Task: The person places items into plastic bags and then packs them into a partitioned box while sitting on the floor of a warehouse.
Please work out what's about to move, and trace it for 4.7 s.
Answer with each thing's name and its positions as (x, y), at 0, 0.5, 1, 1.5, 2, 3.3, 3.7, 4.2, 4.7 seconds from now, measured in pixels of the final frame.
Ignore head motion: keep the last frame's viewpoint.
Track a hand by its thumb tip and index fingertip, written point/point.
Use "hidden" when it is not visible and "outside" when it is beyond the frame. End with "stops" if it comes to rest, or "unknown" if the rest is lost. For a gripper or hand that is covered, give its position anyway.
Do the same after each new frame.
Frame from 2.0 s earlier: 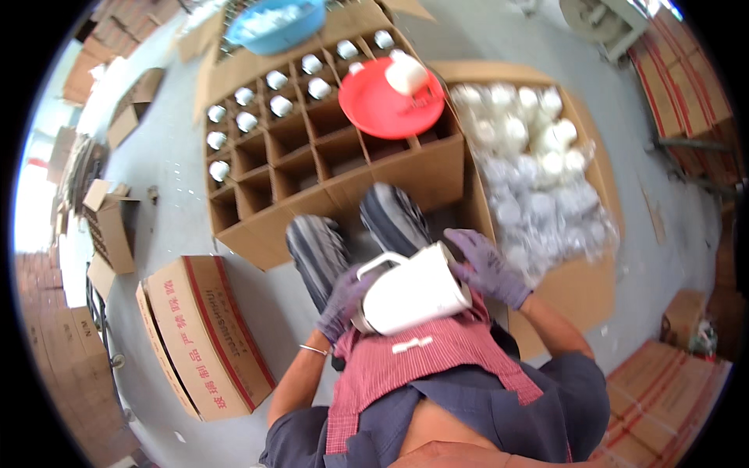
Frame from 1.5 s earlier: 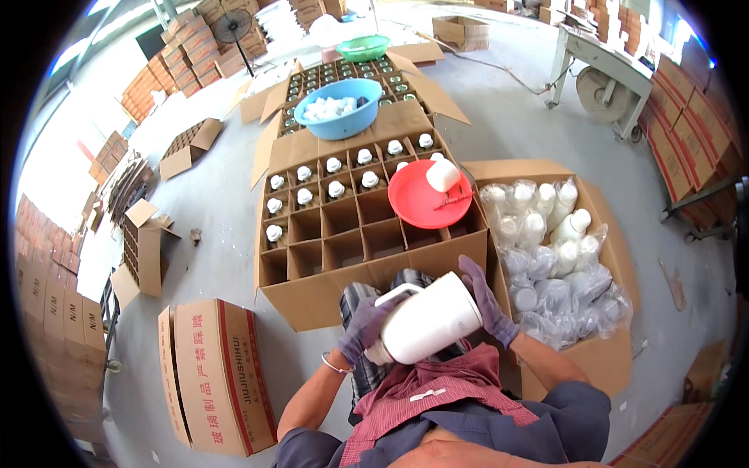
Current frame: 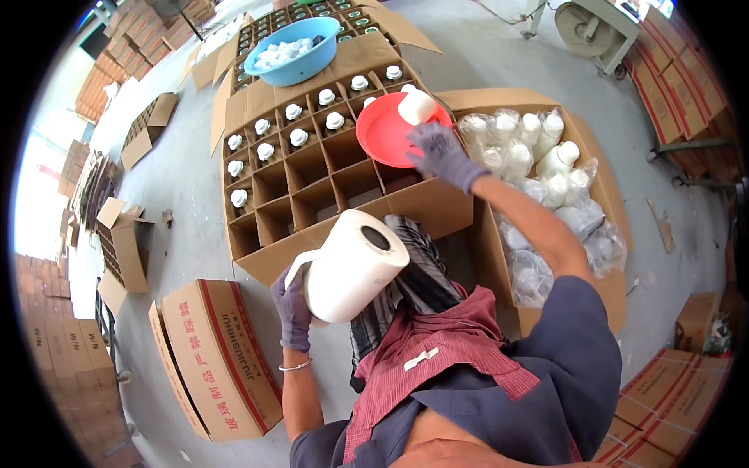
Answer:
white thermos jug with handle: (351, 269) (340, 274) (351, 287) (353, 271) (340, 262) (370, 198) (401, 292) (409, 303) (409, 303)
white cup-shaped cap: (417, 106) (417, 106) (417, 106) (417, 106) (417, 106) hidden (388, 235) (393, 250) (393, 250)
red two-pronged wrench: hidden (382, 204) (406, 270) (383, 216) (388, 137) (406, 150) stops
clear plastic bag: (473, 130) (473, 130) (473, 130) (473, 130) (473, 130) (473, 130) (473, 130) (478, 137) (472, 77)
left hand: (301, 272)/(309, 261) (329, 270)/(325, 253) (341, 269)/(346, 256) (308, 259)/(315, 258) (296, 270)/(277, 244) (351, 234)/(335, 214) (351, 289)/(356, 275) (354, 229)/(352, 204) (375, 200)/(371, 176)
right hand: (420, 157)/(412, 147) (389, 212)/(378, 204) (398, 251)/(387, 252) (381, 231)/(388, 230) (395, 145)/(398, 138) (427, 170)/(403, 170) (426, 174)/(410, 174) (475, 136)/(484, 136) (496, 30)/(478, 25)

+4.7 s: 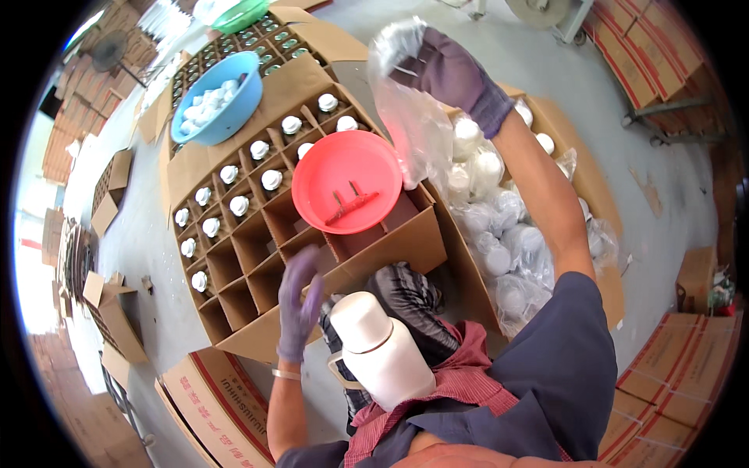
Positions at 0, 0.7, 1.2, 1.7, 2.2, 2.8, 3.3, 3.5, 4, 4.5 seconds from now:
white thermos jug with handle: (390, 364) (390, 364) (390, 364) (390, 364) (386, 383) (387, 375) (470, 344) (476, 300) (524, 156) (514, 159)
white cup-shaped cap: (359, 321) (359, 321) (359, 321) (359, 321) (357, 327) (360, 321) (490, 284) (526, 270) (545, 150) hidden
clear plastic bag: (410, 105) (341, 222) (364, 281) (384, 359) (376, 371) (377, 369) (472, 345) (478, 300) (526, 155) (514, 159)
left hand: (326, 282)/(315, 255) (305, 218)/(308, 205) (303, 346)/(315, 327) (360, 423)/(367, 415) (393, 434)/(392, 424) (435, 427)/(441, 402) (424, 399)/(430, 397) (419, 356)/(425, 349) (427, 279)/(432, 261) (427, 282)/(432, 265)
right hand: (433, 33)/(406, 33) (306, 197)/(313, 139) (411, 287)/(405, 255) (447, 379)/(440, 373) (386, 395)/(375, 381) (387, 372)/(390, 353) (485, 366)/(482, 371) (505, 330)/(502, 335) (520, 174)/(521, 183) (521, 147)/(524, 145)

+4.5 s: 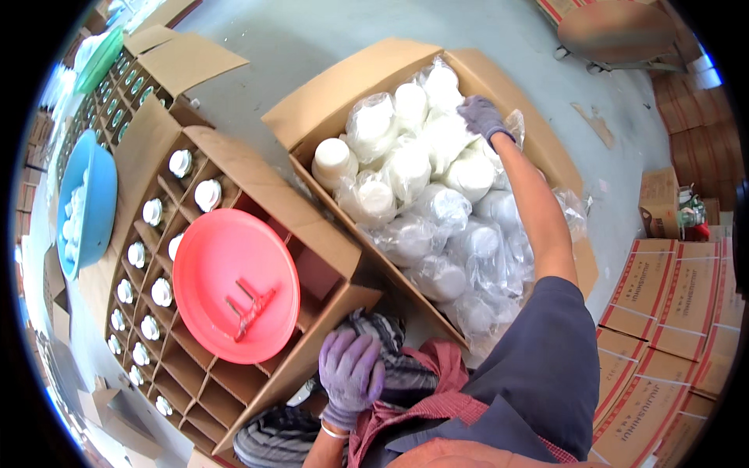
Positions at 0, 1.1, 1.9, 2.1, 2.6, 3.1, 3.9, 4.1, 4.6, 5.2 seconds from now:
white thermos jug with handle: (474, 121) (334, 390) (348, 456) outside outside outside outside stops
white cup-shaped cap: hidden (438, 357) (215, 278) stops
white round thermos base with black plug: hidden (258, 460) outside outside outside outside (210, 452) (152, 340) (142, 316) (142, 316)
silver glass thermos liner with white stopper: (165, 406) (165, 406) (165, 406) (165, 406) (165, 406) (165, 406) (165, 406) (165, 406) (165, 396) outside
left hand: (376, 363)/(376, 344) (282, 449)/(221, 418) (292, 452)/(307, 442) (290, 456)/(303, 435) outside/(304, 454) outside/(308, 464) (264, 433)/(244, 429) (274, 450)/(268, 434) (227, 444)/(214, 422) outside/(185, 453)
right hand: (457, 119)/(461, 113) (453, 325)/(399, 341) (285, 450)/(255, 437) outside outside (337, 467)/(308, 451) (193, 392)/(201, 377) (157, 308)/(155, 283) (173, 396)/(161, 390) outside/(243, 464)

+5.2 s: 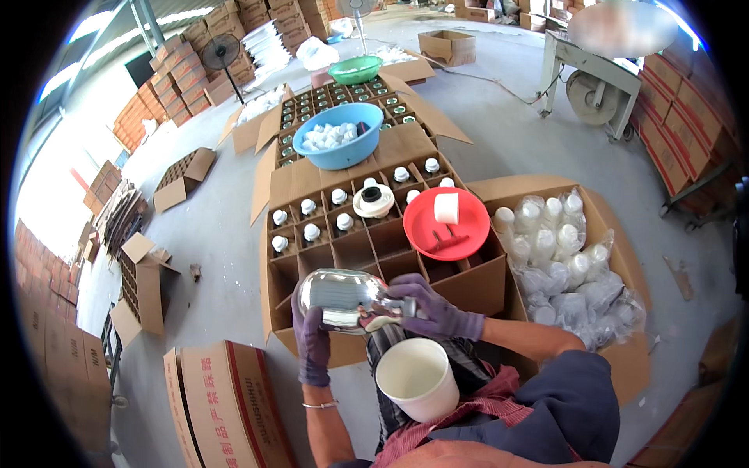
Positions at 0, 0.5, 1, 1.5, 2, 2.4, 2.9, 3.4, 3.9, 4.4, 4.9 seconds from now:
white thermos jug with handle: (418, 380) (415, 395) (402, 374) (393, 372) (391, 359) (428, 364) (438, 370) (440, 375) (440, 375) (440, 375) (444, 384)
white round thermos base with black plug: (373, 199) (373, 199) (373, 199) (373, 199) (373, 199) (373, 199) (374, 199) (372, 273) (436, 287) (437, 341) (443, 355)
silver glass thermos liner with white stopper: (349, 301) (388, 325) (422, 345) (398, 344) (420, 315) (423, 346) (436, 356) stops
left hand: (314, 309)/(307, 280) (378, 401)/(374, 383) (404, 391)/(392, 366) (392, 395)/(381, 375) (392, 380)/(381, 360) (416, 360)/(421, 333) (447, 357)/(451, 339) (346, 278)/(371, 262) (450, 325)/(462, 294) (430, 372)/(435, 340) (431, 370)/(433, 342)
right hand: (402, 318)/(393, 287) (471, 410)/(460, 371) (424, 385)/(398, 319) (404, 384)/(389, 316) (419, 349)/(418, 287) (467, 326)/(465, 316) (385, 207)/(386, 205) (396, 274)/(385, 255) (422, 297)/(407, 276) (452, 284)/(441, 292) (437, 342)/(423, 333)

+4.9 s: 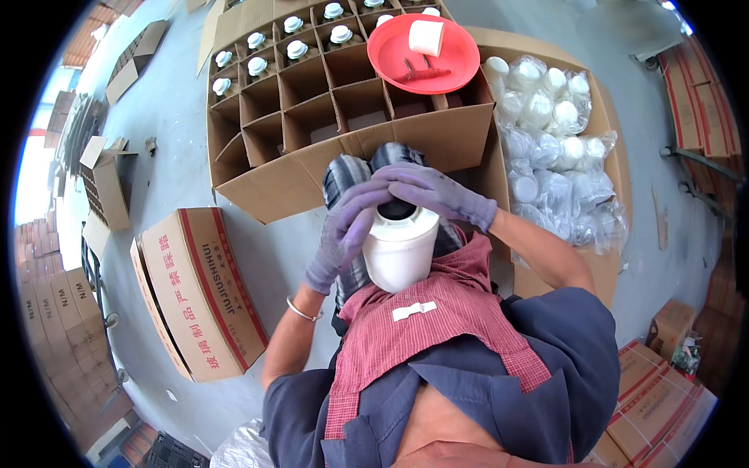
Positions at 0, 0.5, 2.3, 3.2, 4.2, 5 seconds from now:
white thermos jug with handle: (399, 249) (401, 246) (401, 246) (400, 251) (415, 268) (415, 242)
white round thermos base with black plug: (398, 211) (372, 153) (380, 182) (400, 214) hidden hidden
left hand: (383, 228)/(389, 191) (363, 185)/(363, 152) (319, 146)/(389, 131) (400, 252)/(412, 203) (392, 252)/(397, 237) (372, 217)/(383, 200)
right hand: (394, 190)/(380, 178) (427, 91)/(403, 71) (389, 191)/(366, 144) (396, 180)/(380, 172) (427, 271)/(400, 240) (446, 229)/(421, 182)

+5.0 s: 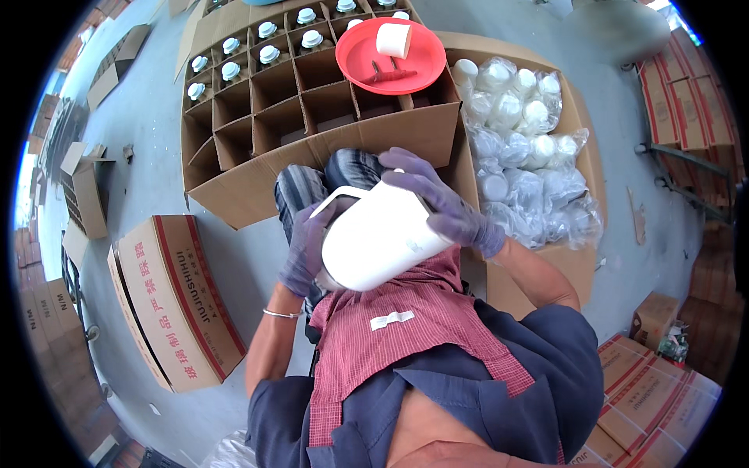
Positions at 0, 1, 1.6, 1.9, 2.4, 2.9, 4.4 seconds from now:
white thermos jug with handle: (382, 238) (351, 180) (306, 202) (259, 138) (274, 112) (260, 122) (304, 211)
white cup-shaped cap: (393, 40) (393, 40) (397, 37) (369, 39) (353, 166) (338, 182) hidden
white round thermos base with black plug: hidden (391, 149) (330, 171) hidden hidden hidden (316, 185)
left hand: (340, 215)/(351, 199) (293, 182)/(303, 163) (249, 202)/(259, 196) (301, 186)/(282, 167) (311, 166)/(298, 149) (303, 165)/(294, 151) (276, 207)/(276, 201)
right hand: (413, 224)/(387, 178) (378, 129)/(366, 107) (388, 75)/(377, 54) (361, 56)/(379, 19) (377, 141)/(332, 161) (378, 180)/(346, 173) (369, 96)/(371, 88)

